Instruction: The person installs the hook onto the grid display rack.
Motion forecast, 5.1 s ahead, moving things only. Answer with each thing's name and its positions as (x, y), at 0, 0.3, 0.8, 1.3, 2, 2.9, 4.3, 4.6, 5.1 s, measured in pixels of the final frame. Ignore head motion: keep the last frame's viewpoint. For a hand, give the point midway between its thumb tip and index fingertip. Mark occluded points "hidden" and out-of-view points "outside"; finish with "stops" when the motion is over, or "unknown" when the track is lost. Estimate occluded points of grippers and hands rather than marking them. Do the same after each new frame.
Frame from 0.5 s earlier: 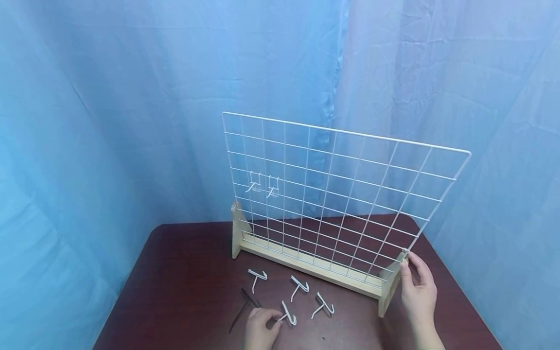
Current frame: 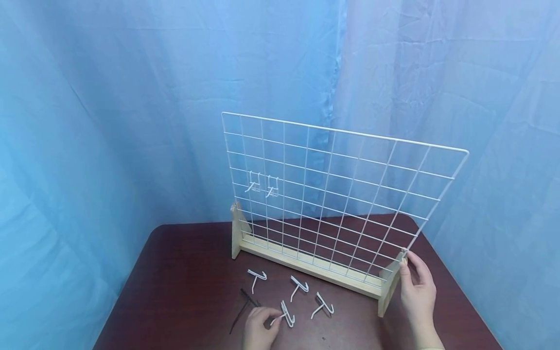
white metal hook: (286, 314) (286, 314) (286, 312) (285, 299) (281, 277) (287, 242) (293, 205) (291, 198) (289, 192)
left hand: (285, 314) (286, 312) (287, 306) (283, 294) (280, 272) (283, 240) (290, 204) (289, 197) (288, 191)

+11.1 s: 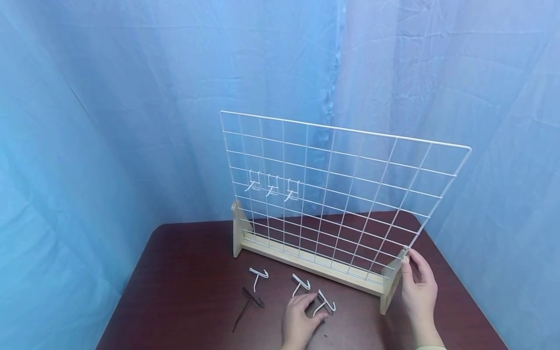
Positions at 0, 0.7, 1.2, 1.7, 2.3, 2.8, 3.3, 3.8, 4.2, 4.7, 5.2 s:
white metal hook: (326, 302) (326, 302) (326, 302) (325, 303) (323, 300) (322, 301) (320, 290) (318, 275) (316, 259) (315, 236) (314, 218)
left hand: (325, 301) (325, 302) (325, 303) (323, 303) (320, 300) (320, 294) (318, 286) (315, 271) (313, 256) (310, 235) (310, 218)

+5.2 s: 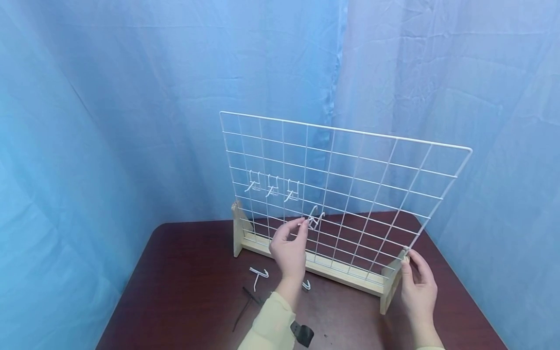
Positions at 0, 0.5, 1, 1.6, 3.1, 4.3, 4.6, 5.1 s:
white metal hook: (314, 219) (312, 209) (314, 199) (314, 193) (315, 198) stops
left hand: (310, 219) (309, 210) (311, 201) (314, 197) (312, 223) (299, 259) (298, 266) (298, 273)

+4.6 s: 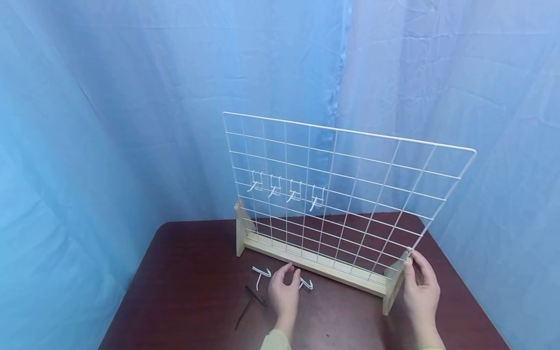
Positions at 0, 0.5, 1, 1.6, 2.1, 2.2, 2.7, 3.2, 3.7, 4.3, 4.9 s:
left hand: (300, 266) (300, 273) (301, 279) (303, 284) (305, 287) (304, 287) (304, 286) (303, 287) (300, 286) (301, 282) (302, 279)

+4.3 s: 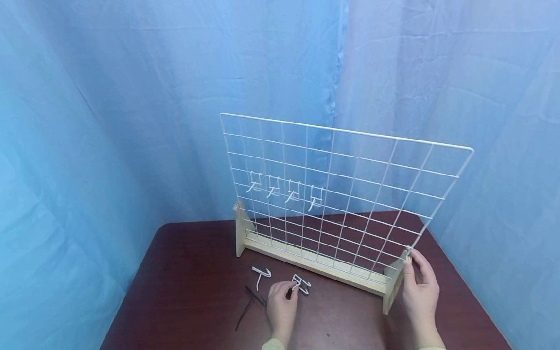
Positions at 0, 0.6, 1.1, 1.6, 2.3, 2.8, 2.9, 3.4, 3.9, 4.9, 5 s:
white metal hook: (300, 284) (298, 286) (297, 286) (298, 287) (298, 278) (297, 267) (298, 264) (308, 245) (322, 232) (338, 205) (338, 203)
left hand: (301, 282) (301, 279) (301, 279) (299, 280) (296, 274) (295, 263) (296, 261) (303, 247) (318, 235) (336, 209) (336, 208)

